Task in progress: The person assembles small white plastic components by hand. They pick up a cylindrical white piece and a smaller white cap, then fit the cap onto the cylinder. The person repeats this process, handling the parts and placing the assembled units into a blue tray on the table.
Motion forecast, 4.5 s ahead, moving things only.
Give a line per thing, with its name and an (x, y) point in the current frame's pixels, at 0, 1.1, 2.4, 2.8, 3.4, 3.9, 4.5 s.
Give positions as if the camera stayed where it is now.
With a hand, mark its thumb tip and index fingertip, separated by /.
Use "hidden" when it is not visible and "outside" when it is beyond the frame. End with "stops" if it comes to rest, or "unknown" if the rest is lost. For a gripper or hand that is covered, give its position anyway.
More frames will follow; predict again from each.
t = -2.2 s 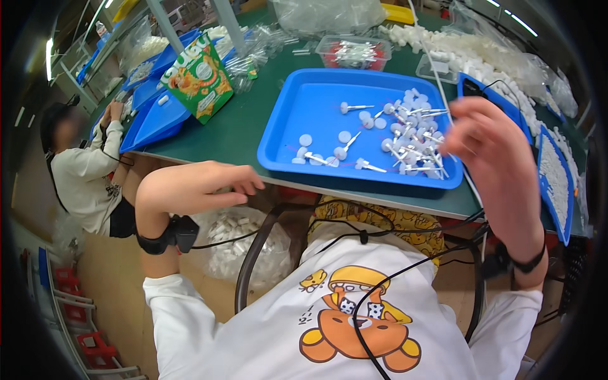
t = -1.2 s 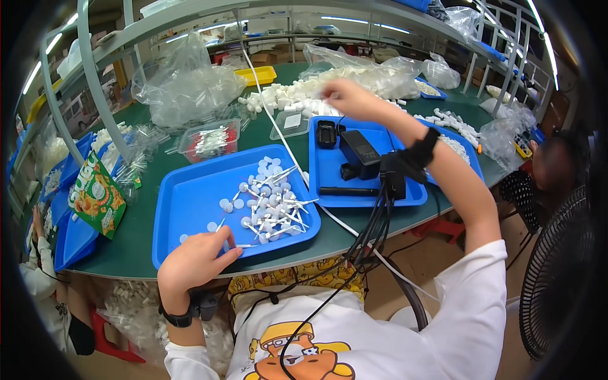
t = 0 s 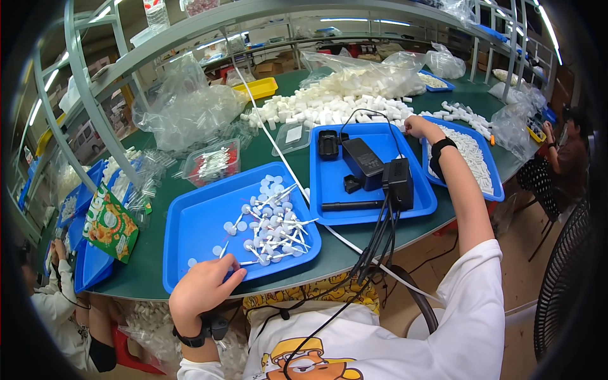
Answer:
white plastic cylinder: hidden (289, 275) (296, 292) (289, 292) (296, 297) (302, 308) (309, 307)
white disc cap with stem and red wire: hidden (327, 260) (325, 293) (319, 306) (322, 303) (315, 302) (313, 296)
left hand: (243, 273)/(234, 273) (267, 285)/(275, 250) (297, 302)/(297, 272) (294, 298)/(294, 272) (297, 300)/(300, 277) (305, 306)/(312, 286) (307, 315)/(310, 293)
right hand: (409, 133)/(408, 132) (318, 276)/(311, 278) (339, 308)/(305, 282) (319, 318)/(299, 298) (321, 313)/(304, 294) (312, 315)/(302, 293) (319, 305)/(305, 290)

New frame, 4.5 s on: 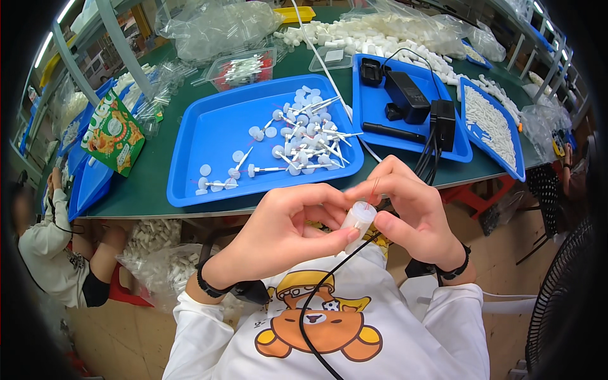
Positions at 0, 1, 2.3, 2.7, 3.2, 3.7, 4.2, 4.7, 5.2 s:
white plastic cylinder: (356, 224) (364, 226) (356, 213) (362, 213) (408, 175) (395, 171) (388, 175) (383, 179) (381, 198)
white disc cap with stem and red wire: (364, 211) (381, 203) (377, 207) (384, 201) (431, 165) (419, 163) (407, 161) (401, 167) (406, 190)
left hand: (355, 234)/(357, 209) (344, 249)/(357, 202) (351, 225)/(350, 195) (341, 230)/(352, 193) (264, 165)/(258, 151) (245, 155)/(244, 149) (155, 98)/(156, 106) (189, 114)/(186, 121) (212, 121)/(208, 86)
right hand: (369, 224)/(356, 202) (385, 216)/(369, 194) (356, 237)/(356, 196) (363, 223)/(363, 201) (410, 176)/(411, 162) (400, 170)/(400, 150) (392, 169)/(388, 154) (387, 179)/(384, 160) (383, 211)/(384, 188)

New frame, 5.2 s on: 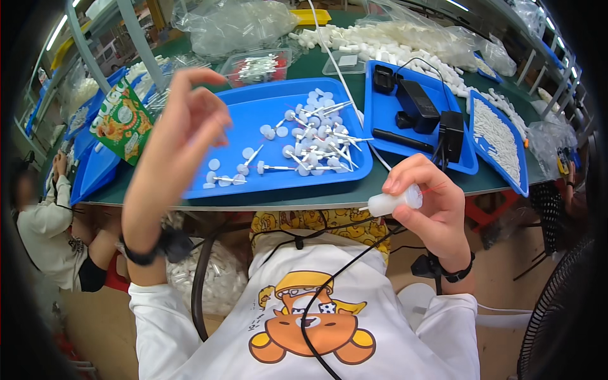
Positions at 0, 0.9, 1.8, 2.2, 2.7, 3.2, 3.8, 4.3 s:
white plastic cylinder: (388, 203) (394, 216) (370, 224) (373, 237) (366, 228) (344, 221) (346, 210) (343, 229)
white disc cap with stem and red wire: (413, 197) (423, 203) (398, 228) (399, 240) (389, 230) (360, 214) (354, 200) (348, 219)
left hand: (223, 116)/(222, 81) (354, 245)/(352, 225) (352, 241)/(350, 220) (354, 254)/(349, 235) (354, 252)/(349, 229) (355, 240)/(354, 222) (361, 215)/(360, 222) (360, 227)/(361, 236)
right hand: (389, 216)/(391, 193) (402, 227)/(401, 200) (361, 245)/(375, 218) (363, 259)/(375, 233) (357, 244)/(364, 221) (337, 261)/(334, 185) (331, 258)/(335, 172) (326, 264)/(325, 206)

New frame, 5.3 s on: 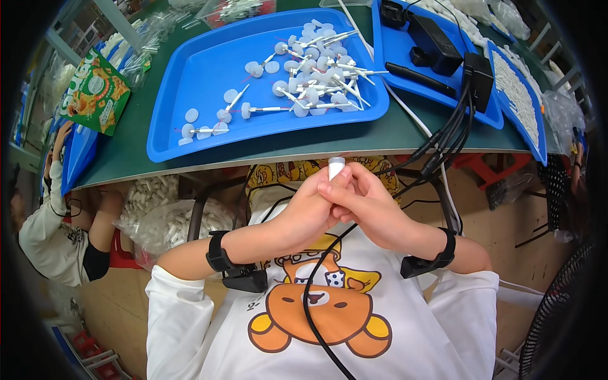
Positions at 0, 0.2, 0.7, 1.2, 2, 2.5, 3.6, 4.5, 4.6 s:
white plastic cylinder: (336, 172) (338, 171) (339, 168) (339, 168) (340, 181) (344, 177) (340, 169) (207, 163) (175, 162)
white disc cap with stem and red wire: (336, 161) (338, 159) (338, 159) (338, 159) (339, 167) (343, 163) (337, 162) (198, 145) (165, 145)
left hand: (347, 165)/(352, 185) (348, 166)/(356, 185) (350, 163)/(360, 180) (352, 161)/(362, 179) (355, 175)/(360, 181) (354, 181)/(359, 188) (349, 170)/(358, 178) (211, 166)/(224, 162) (170, 156)/(182, 150)
right hand: (326, 183)/(326, 178) (328, 182)/(326, 181) (323, 174)/(317, 181) (323, 169)/(319, 183) (319, 205)/(326, 176) (331, 202)/(332, 187) (329, 175)/(327, 190) (395, 157)/(350, 175) (405, 152)/(357, 171)

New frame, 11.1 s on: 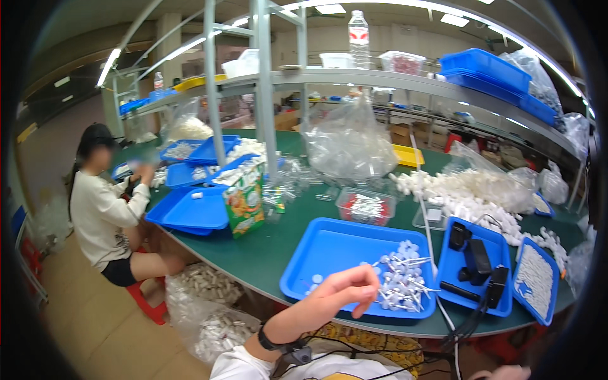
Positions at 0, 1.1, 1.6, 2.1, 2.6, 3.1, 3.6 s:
left hand: (373, 288)/(371, 298) (374, 287)/(373, 295) (355, 267)/(357, 276) (356, 262)/(355, 273) (353, 258)/(348, 272) (365, 270)/(363, 280) (385, 286)/(382, 295)

